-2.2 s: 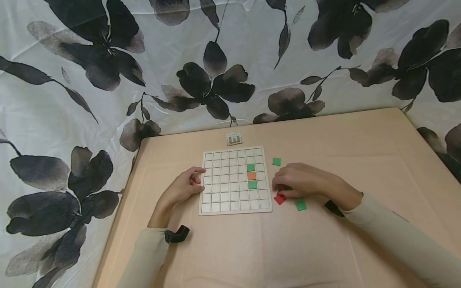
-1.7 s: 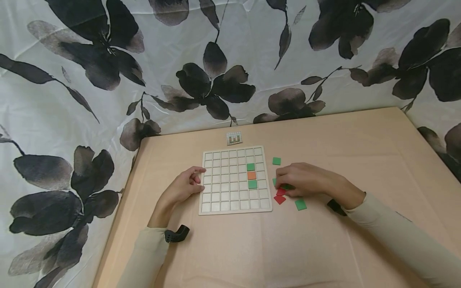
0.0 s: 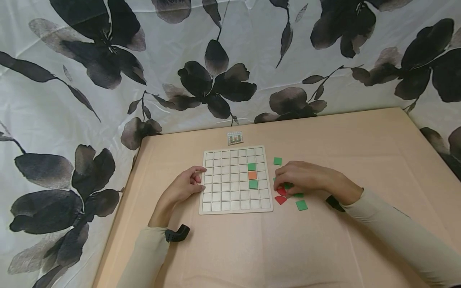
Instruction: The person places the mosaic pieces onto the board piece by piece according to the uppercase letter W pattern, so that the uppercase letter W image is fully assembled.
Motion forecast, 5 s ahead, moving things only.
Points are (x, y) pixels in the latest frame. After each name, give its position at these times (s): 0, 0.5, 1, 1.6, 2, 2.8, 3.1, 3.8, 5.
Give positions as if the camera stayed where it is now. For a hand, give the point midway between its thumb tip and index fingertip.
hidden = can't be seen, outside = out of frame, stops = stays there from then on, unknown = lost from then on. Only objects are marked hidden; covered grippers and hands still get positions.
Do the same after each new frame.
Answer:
red quarter-circle tile: (282, 191) (283, 191) (282, 187) (280, 184) (274, 184) (263, 185) (259, 186) (256, 191) (255, 191)
right hand: (281, 197) (282, 195) (282, 190) (280, 188) (274, 188) (262, 189) (259, 189) (255, 193) (253, 193)

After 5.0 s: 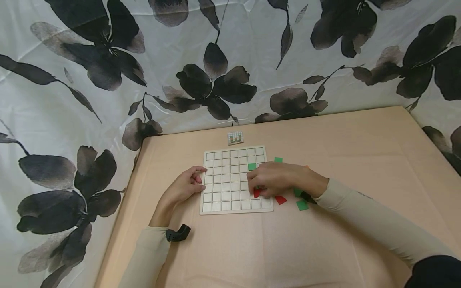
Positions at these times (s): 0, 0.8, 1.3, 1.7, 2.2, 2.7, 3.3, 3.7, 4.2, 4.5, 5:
right hand: (255, 196) (254, 193) (253, 196) (255, 194) (265, 190) (277, 188) (288, 190) (289, 188) stops

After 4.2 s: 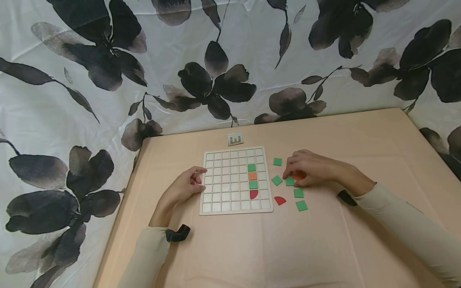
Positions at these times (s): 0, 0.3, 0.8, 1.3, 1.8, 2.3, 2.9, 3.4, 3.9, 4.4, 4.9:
green square tile: (290, 182) (290, 181) (290, 179) (288, 176) (282, 174) (274, 173) (263, 176) (254, 181) (249, 186) (245, 191) (245, 193)
right hand: (289, 183) (289, 184) (289, 182) (288, 178) (282, 176) (273, 174) (262, 179) (253, 183) (248, 188) (244, 193) (245, 194)

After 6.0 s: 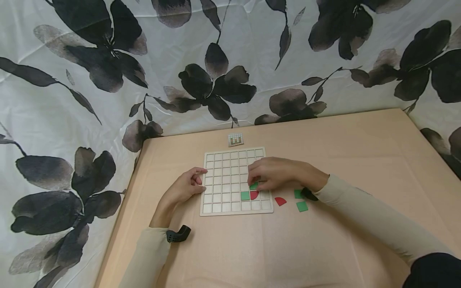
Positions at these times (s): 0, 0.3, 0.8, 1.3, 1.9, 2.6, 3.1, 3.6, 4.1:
orange square tile: (298, 178) (298, 178) (298, 178) (298, 178) (296, 176) (294, 176) (294, 177) (293, 173) (286, 172)
right hand: (252, 188) (264, 185) (283, 180) (297, 179) (296, 178) (295, 179) (295, 178) (294, 175) (288, 174)

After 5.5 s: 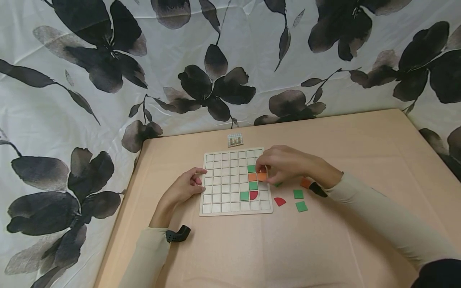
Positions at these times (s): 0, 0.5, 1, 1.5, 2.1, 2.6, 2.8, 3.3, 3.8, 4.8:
orange square tile: (262, 176) (254, 181) (247, 184) (240, 190) (237, 193) (236, 195) stops
right hand: (261, 179) (254, 182) (245, 187) (240, 191) (237, 194) (236, 195) (238, 193) (252, 184) (263, 181) (277, 184)

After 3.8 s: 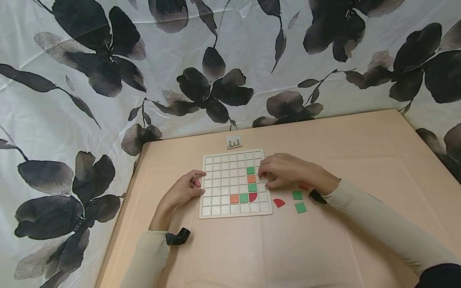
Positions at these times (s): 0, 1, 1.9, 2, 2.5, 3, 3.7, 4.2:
green square tile: hidden (275, 183) (274, 183) (274, 184) (273, 183) (274, 181) (265, 178) (259, 179)
right hand: (262, 183) (275, 185) (274, 185) (274, 185) (275, 185) (274, 183) (266, 179) (258, 180)

